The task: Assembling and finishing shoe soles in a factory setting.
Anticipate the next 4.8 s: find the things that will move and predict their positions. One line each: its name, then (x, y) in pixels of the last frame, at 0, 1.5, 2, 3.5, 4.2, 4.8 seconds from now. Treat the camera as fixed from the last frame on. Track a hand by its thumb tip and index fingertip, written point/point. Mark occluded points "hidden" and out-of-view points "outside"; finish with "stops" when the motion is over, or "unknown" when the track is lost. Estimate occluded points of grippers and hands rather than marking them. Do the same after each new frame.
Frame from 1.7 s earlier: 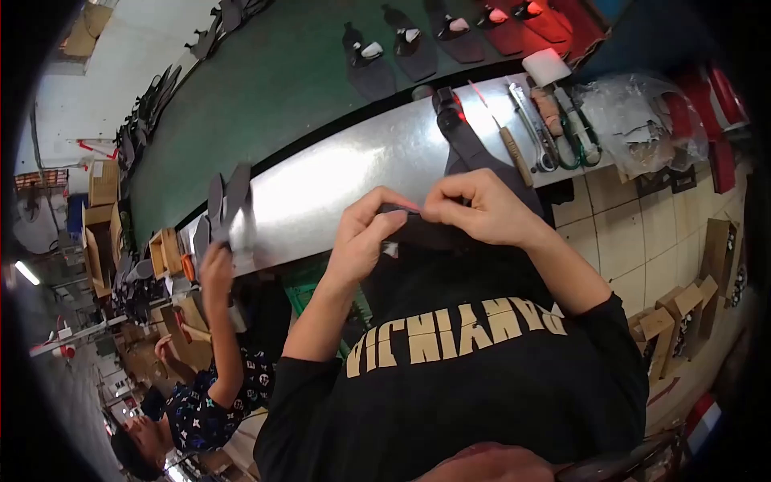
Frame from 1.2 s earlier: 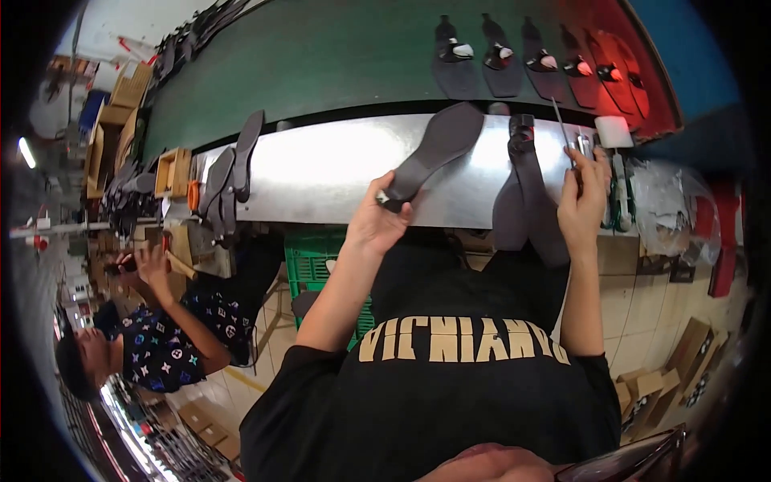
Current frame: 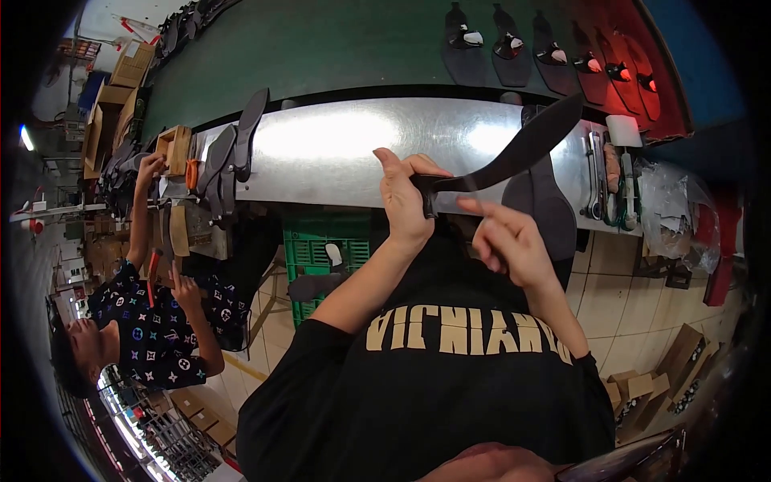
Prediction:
black heeled shoe sole: (506, 159) (299, 128) stops
black heeled shoe sole: (464, 48) (464, 48) (448, 37) (516, 206) (511, 215) (498, 215)
wooden-handled awl: (472, 211) (570, 146) (574, 151) (575, 163) stops
left hand: (374, 154)/(443, 182) (352, 76)/(345, 68) (438, 27)/(432, 14) (483, 198)/(490, 166) (475, 210)/(498, 186) (473, 206)/(490, 181)
right hand: (485, 223)/(463, 202) (574, 173)/(577, 151) (576, 168)/(587, 139) (528, 231)/(535, 190) (522, 230)/(525, 194) (506, 235)/(509, 221)

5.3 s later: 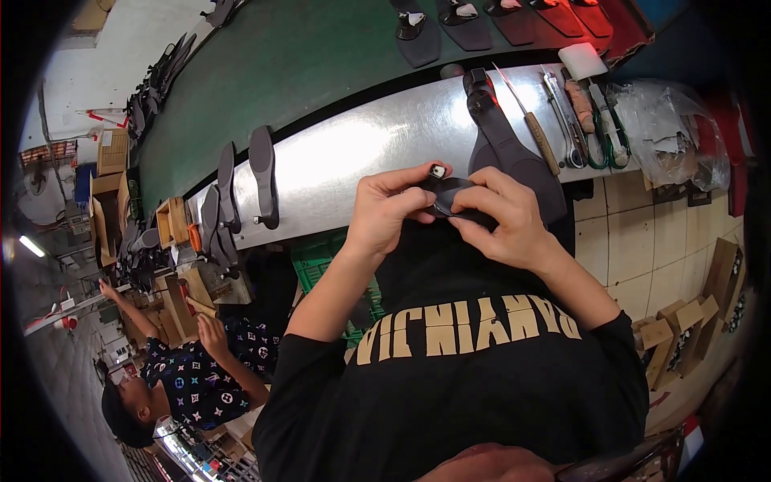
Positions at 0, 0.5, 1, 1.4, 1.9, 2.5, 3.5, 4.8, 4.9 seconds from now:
black heeled shoe sole: (458, 199) (454, 205) (452, 216) (457, 222) (412, 121) (465, 134) (359, 112) (270, 162) (270, 162)
black heeled shoe sole: (414, 29) (414, 29) (414, 29) (414, 29) (414, 29) (414, 29) (414, 29) (391, 27) (387, 30)
wooden-handled awl: (529, 117) (529, 117) (529, 117) (529, 117) (535, 84) (451, 180) (436, 195) (520, 105) (518, 106)
left hand: (426, 198)/(436, 165) (425, 174)/(446, 177) (438, 186)/(452, 194) (440, 201)/(447, 199) (366, 163)/(378, 159) (391, 161)/(408, 167) (367, 158)/(395, 164) (391, 35)/(378, 26) (383, 34)/(371, 25)
right hand: (460, 220)/(463, 205) (468, 207)/(476, 195) (464, 210)/(478, 206) (465, 207)/(465, 198) (544, 108)/(539, 88) (461, 200)/(446, 175) (448, 205)/(446, 201) (535, 121)/(532, 92) (533, 122)/(529, 94)

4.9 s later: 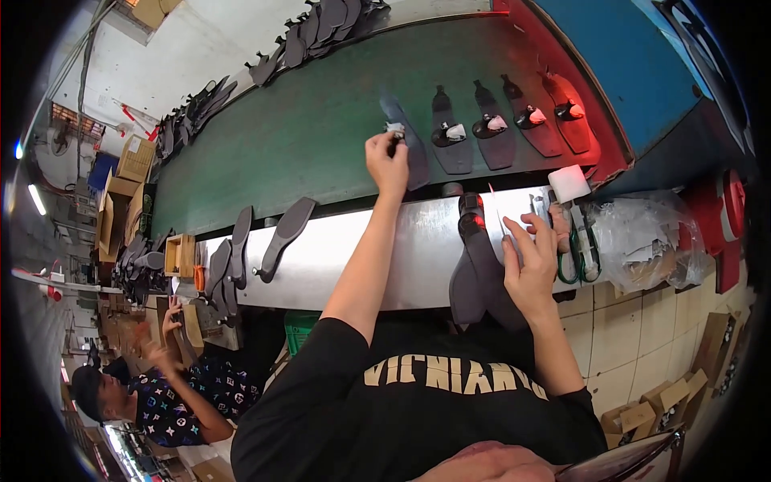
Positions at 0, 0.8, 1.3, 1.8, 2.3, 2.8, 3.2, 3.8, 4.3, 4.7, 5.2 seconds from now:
black heeled shoe sole: (405, 142) (443, 292) (444, 301) (441, 306) (437, 309) (433, 304) (434, 304) (430, 310) (429, 315) (427, 323) (405, 235)
left hand: (401, 143)/(393, 132) (399, 297)/(402, 271) (400, 300)/(404, 273) (402, 308)/(404, 282) (402, 316)/(411, 296) (407, 305)/(417, 280) (409, 304)/(420, 279) (407, 286)/(425, 288) (420, 302)/(430, 302) (411, 313)/(417, 307) (363, 266)/(378, 260)
right hand: (511, 244)/(512, 221) (445, 326)/(453, 305) (444, 327)/(443, 296) (444, 328)/(438, 299) (443, 328)/(433, 298) (436, 325)/(435, 313) (433, 328)/(435, 313) (436, 316)/(440, 307) (440, 316)/(450, 313) (433, 318)/(435, 315) (519, 238)/(516, 217)

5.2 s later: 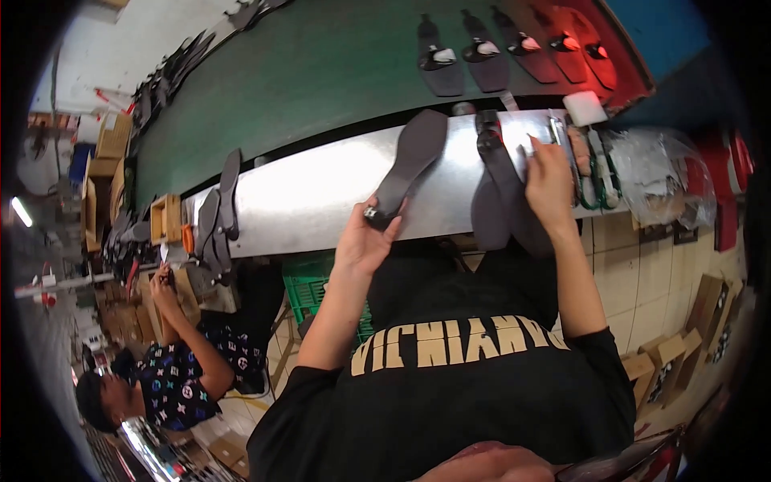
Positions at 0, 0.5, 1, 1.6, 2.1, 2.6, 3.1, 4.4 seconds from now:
black heeled shoe sole: (410, 163) (445, 155) (457, 157) (456, 167) (464, 187) (337, 183) (314, 161) (269, 169)
black heeled shoe sole: (438, 59) (438, 59) (438, 59) (438, 59) (438, 59) (438, 59) (438, 59) (467, 199)
wooden-handled awl: (525, 139) (436, 227) (447, 217) (428, 226) (441, 237) (444, 225) (447, 218) (533, 158)
left hand: (368, 197)/(383, 191) (400, 191)/(419, 195) (406, 192)/(422, 200) (389, 186)/(413, 194) (348, 204)/(411, 210) (366, 181)/(396, 204) (311, 183)/(349, 188) (435, 173)/(438, 148)
right hand: (536, 159)/(533, 136) (448, 240)/(446, 194) (451, 236)/(446, 204) (450, 243)/(435, 218) (453, 243)/(440, 227) (456, 238)/(453, 231) (457, 228)/(457, 226) (508, 175)/(494, 146)

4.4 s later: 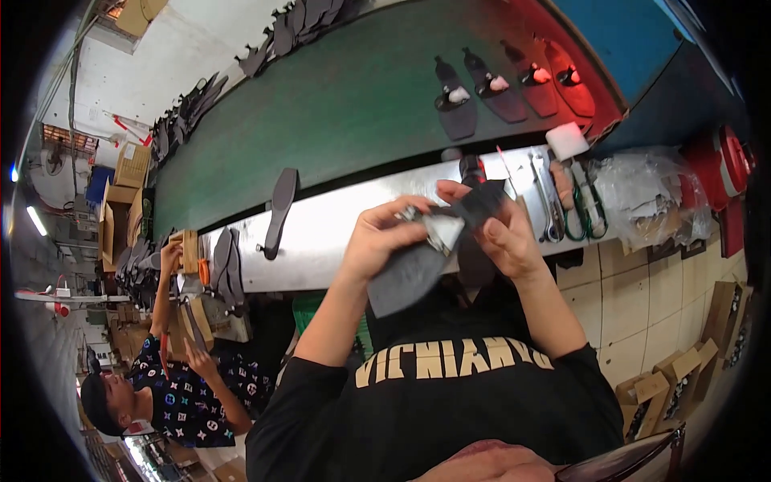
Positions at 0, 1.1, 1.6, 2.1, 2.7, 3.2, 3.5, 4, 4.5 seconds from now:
black heeled shoe sole: (436, 247) (432, 265) (436, 270) (441, 273) (438, 273) (435, 270) (434, 277) (435, 283) (430, 288)
left hand: (419, 222)/(421, 198) (405, 264)/(406, 233) (409, 273)/(412, 245) (413, 274)/(425, 249) (414, 270)/(425, 243) (411, 264)/(425, 241) (414, 259)/(431, 251) (423, 263)/(439, 264) (426, 273)/(434, 271)
right hand: (480, 222)/(470, 195) (446, 283)/(444, 249) (445, 285)/(437, 253) (446, 283)/(441, 252) (440, 293)/(436, 274) (441, 288)/(442, 276) (449, 275)/(452, 266) (447, 277)/(455, 278) (445, 279)/(450, 273)

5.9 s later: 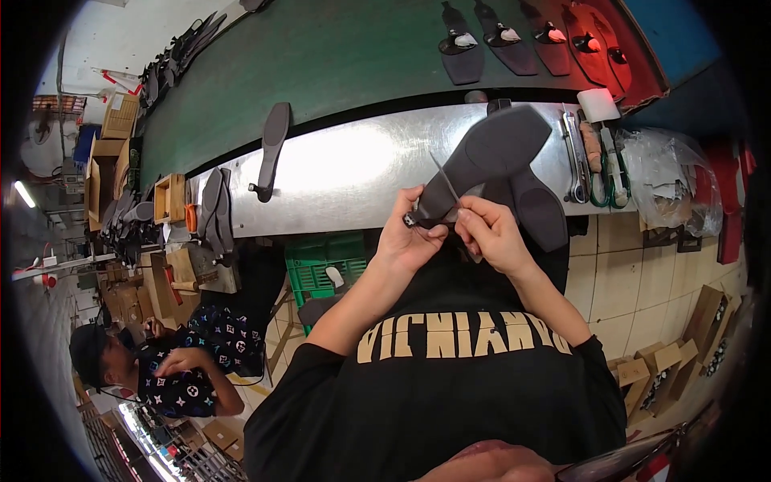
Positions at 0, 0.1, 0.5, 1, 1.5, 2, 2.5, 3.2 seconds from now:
black heeled shoe sole: (476, 160) (479, 175) (475, 181) (473, 155) (390, 124) (265, 143) (253, 161) (253, 161)
black heeled shoe sole: (459, 46) (459, 46) (459, 46) (459, 46) (459, 46) (459, 46) (459, 46) (507, 160)
wooden-handled awl: (459, 202) (455, 214) (455, 217) (426, 245) (435, 220) (512, 162) (544, 129) (546, 129)
left hand: (415, 183)/(423, 188) (401, 179)/(419, 186) (369, 179)/(416, 193) (347, 164)/(395, 180) (388, 168)/(409, 180) (237, 201)/(255, 187) (437, 56)/(416, 39) (467, 138)/(468, 113)
right hand: (461, 216)/(447, 202) (457, 225)/(443, 208) (454, 225)/(438, 214) (447, 242)/(438, 235) (445, 227)/(446, 222) (518, 180)/(516, 176) (542, 158)/(544, 130) (554, 153)/(537, 137)

